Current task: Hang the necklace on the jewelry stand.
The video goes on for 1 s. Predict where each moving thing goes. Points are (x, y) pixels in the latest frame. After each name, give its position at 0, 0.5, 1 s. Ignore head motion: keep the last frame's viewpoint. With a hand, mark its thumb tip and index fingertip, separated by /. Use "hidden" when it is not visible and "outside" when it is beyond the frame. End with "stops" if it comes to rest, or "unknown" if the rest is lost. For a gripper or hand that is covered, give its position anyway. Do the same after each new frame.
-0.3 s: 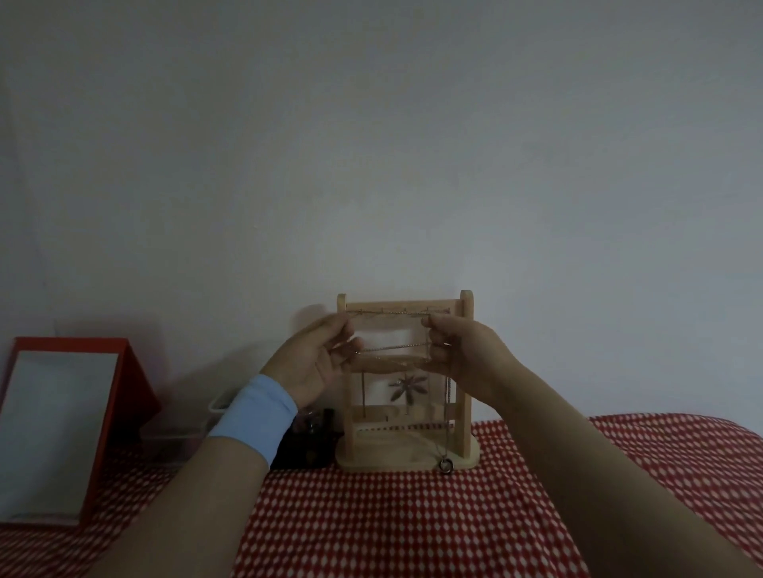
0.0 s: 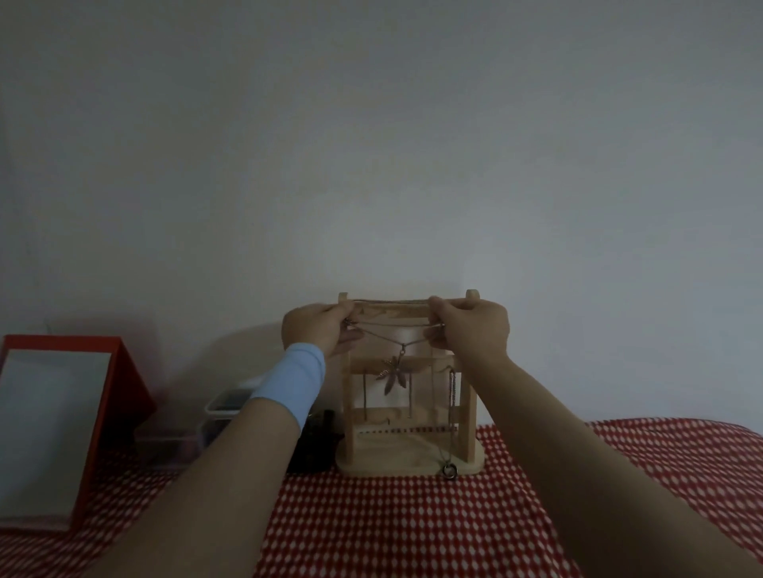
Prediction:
necklace with leaf pendant: (398, 352) (398, 378) (397, 374)
left hand: (356, 304)/(356, 312) (365, 327)/(368, 338) (385, 363)/(387, 376)
right hand: (434, 301)/(432, 315) (433, 329)/(425, 343) (405, 374)/(399, 381)

